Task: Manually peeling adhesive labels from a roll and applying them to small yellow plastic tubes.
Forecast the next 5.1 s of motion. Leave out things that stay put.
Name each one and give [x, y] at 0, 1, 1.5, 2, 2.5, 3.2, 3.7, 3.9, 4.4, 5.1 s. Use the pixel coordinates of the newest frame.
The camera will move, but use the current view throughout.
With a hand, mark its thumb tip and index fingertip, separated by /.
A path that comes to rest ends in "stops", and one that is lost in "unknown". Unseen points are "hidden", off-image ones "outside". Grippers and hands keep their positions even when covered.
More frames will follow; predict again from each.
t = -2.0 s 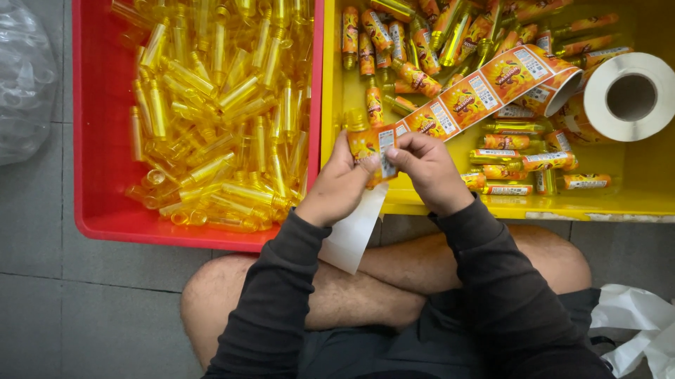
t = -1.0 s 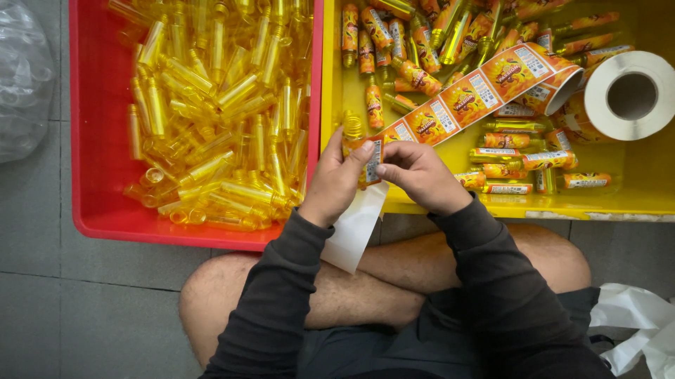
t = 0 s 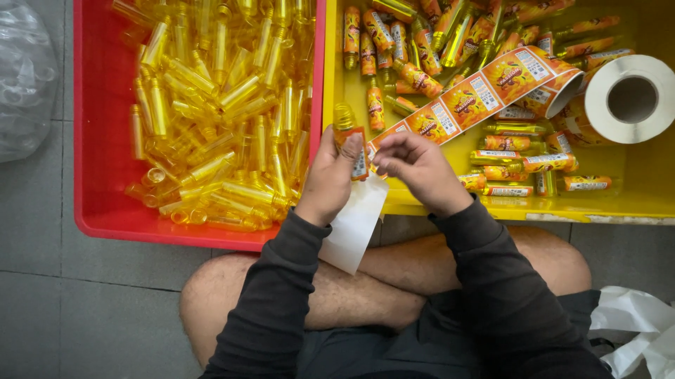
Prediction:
small yellow plastic tube: [349, 140] [341, 142] [355, 138] [338, 146] [350, 136] [348, 127] [364, 135] [355, 139] stops
orange adhesive label: [353, 154] [343, 153] [357, 144] [341, 154] [352, 142] [351, 131] hidden hidden hidden hidden
orange adhesive label: hidden [381, 156] [381, 156] [381, 156] [381, 156] [381, 156] [381, 156] [381, 156] [376, 192] [382, 168]
strip of orange labels on white backing: [464, 103] [464, 103] [464, 103] [464, 103] [464, 103] [464, 103] [471, 96] [437, 119] [435, 120] [428, 120]
left hand: [353, 135]/[357, 128] [350, 136]/[352, 127] [369, 157]/[363, 133] [346, 131]/[354, 146] [375, 174]/[354, 122] [381, 165]/[350, 120] [388, 168]/[369, 138] [382, 183]/[368, 150] [368, 225]/[332, 187] [376, 200]/[363, 155]
right hand: [380, 164]/[381, 144] [404, 139]/[404, 132] [403, 139]/[403, 133] [401, 139]/[400, 132] [398, 138]/[398, 131] [397, 137]/[395, 132] [461, 116]/[461, 112] [502, 105]/[503, 104] [413, 147]/[409, 136] [402, 199]/[402, 182]

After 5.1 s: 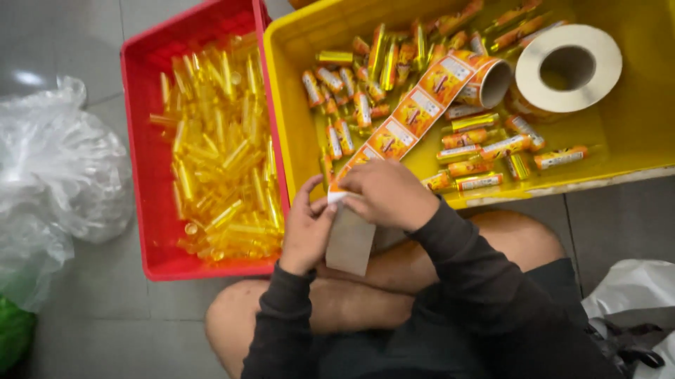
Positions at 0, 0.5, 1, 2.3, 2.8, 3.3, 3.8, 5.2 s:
orange adhesive label: [344, 184] [344, 183] [353, 186] [360, 181] [352, 184] [355, 188] [407, 164] [339, 190]
strip of orange labels on white backing: [392, 139] [390, 138] [396, 141] [406, 145] [394, 147] [390, 147] [387, 140] [413, 123]
left hand: [333, 210]/[318, 176] [343, 215]/[323, 176] [347, 215]/[327, 175] [344, 208]/[333, 172] [335, 212]/[331, 176] [334, 219]/[336, 179] [326, 230]/[337, 190] [273, 205]/[254, 177]
right hand: [344, 204]/[347, 191] [343, 198]/[343, 199] [352, 196]/[351, 195] [352, 193]/[346, 187] [362, 198]/[354, 193] [363, 196]/[361, 198] [410, 145]/[405, 149] [336, 189]/[338, 191]

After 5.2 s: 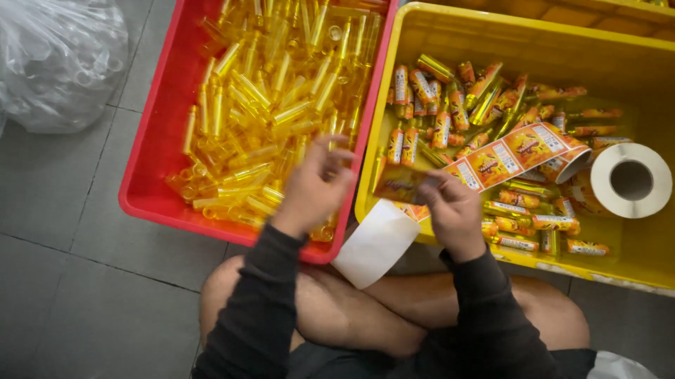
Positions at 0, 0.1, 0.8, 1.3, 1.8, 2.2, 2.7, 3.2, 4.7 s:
small yellow plastic tube: hidden hidden [305, 122] [388, 153] [400, 145] [394, 156] [392, 151] [405, 158] [408, 159]
orange adhesive label: [404, 185] [430, 174] [466, 154] [471, 162] [463, 161] [457, 167] [454, 169] [449, 170] [434, 178]
left hand: [348, 178]/[340, 140] [322, 165]/[305, 136] [307, 132]/[292, 117] [382, 145]/[372, 135] [405, 163]/[402, 142] [394, 165]/[381, 139] [399, 160]/[390, 139] [398, 163]/[396, 135] [416, 175]/[404, 136]
right hand: [424, 186]/[423, 189] [445, 176]/[440, 183] [486, 162]/[479, 161] [482, 168]/[481, 162] [470, 170]/[474, 156] [463, 170]/[465, 151] [459, 174]/[461, 156] [457, 170]/[459, 156] [433, 179]/[439, 170]

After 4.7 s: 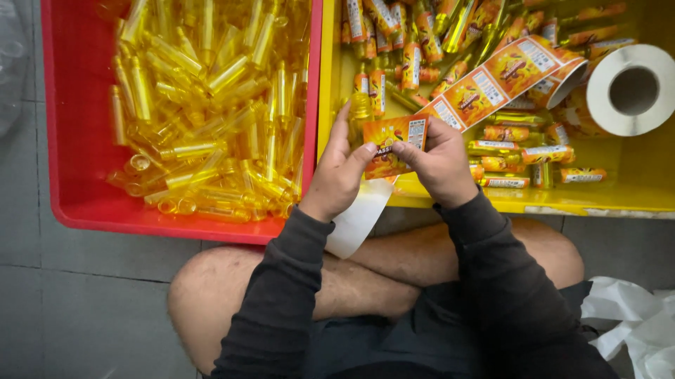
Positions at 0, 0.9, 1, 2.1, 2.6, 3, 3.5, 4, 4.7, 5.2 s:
small yellow plastic tube: [361, 128] [360, 128] [361, 129] [365, 131] [366, 132] [368, 133] [370, 137] [364, 139] [362, 138] [369, 139]
left hand: [371, 147]/[353, 99] [370, 155]/[353, 100] [371, 156]/[353, 101] [371, 160]/[358, 102] [373, 161]/[358, 103] [376, 164]/[361, 105] [392, 183]/[360, 106] [370, 146]/[362, 108] [354, 137]/[356, 112] [391, 170]/[356, 114]
right hand: [394, 146]/[401, 134] [396, 146]/[401, 129] [397, 145]/[402, 129] [393, 149]/[398, 132] [392, 149]/[396, 133] [392, 147]/[396, 132] [396, 145]/[401, 130] [389, 148]/[397, 134] [388, 143]/[396, 133] [410, 119]/[409, 127]

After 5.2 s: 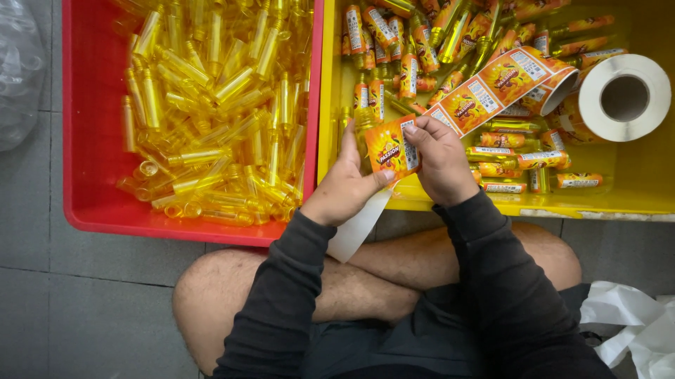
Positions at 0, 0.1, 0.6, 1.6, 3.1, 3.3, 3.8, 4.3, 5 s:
small yellow plastic tube: [368, 144] [364, 144] [370, 144] [386, 149] [378, 147] [376, 144] [374, 143] [371, 144] [361, 137]
orange adhesive label: [392, 148] [386, 153] [389, 151] [391, 152] [385, 150] [383, 149] [379, 150] [377, 151] [367, 143]
left hand: [389, 174]/[355, 121] [369, 147]/[360, 116] [386, 175]/[350, 119] [391, 176]/[387, 128] [394, 185]/[383, 128] [389, 187]/[381, 131] [388, 165]/[371, 125] [379, 163]/[367, 124] [376, 156]/[368, 121]
right hand: [407, 125]/[407, 133] [402, 132]/[403, 138] [404, 128]/[404, 135] [402, 129]/[403, 137] [400, 131]/[400, 138] [397, 134]/[398, 141] [398, 138]/[395, 146] [390, 144]/[389, 150] [374, 161]/[376, 131]

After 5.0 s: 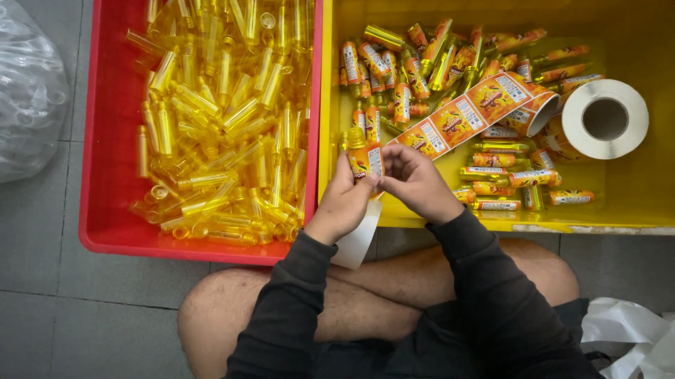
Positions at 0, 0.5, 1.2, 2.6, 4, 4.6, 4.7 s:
small yellow plastic tube: [360, 160] [356, 157] [350, 156] [382, 176] [384, 184] [376, 182] [385, 193]
orange adhesive label: [366, 165] [362, 161] [354, 161] [379, 191] [383, 194] [376, 191] [384, 201]
left hand: [374, 177]/[366, 145] [363, 167]/[352, 137] [357, 161]/[354, 140] [367, 163]/[389, 188] [378, 170]/[398, 165] [364, 162]/[387, 168] [374, 170]/[397, 180]
right hand: [373, 182]/[374, 154] [372, 181]/[376, 152] [367, 185]/[372, 159] [387, 180]/[384, 155] [388, 181]/[380, 150] [383, 198]/[379, 148] [396, 186]/[395, 157]

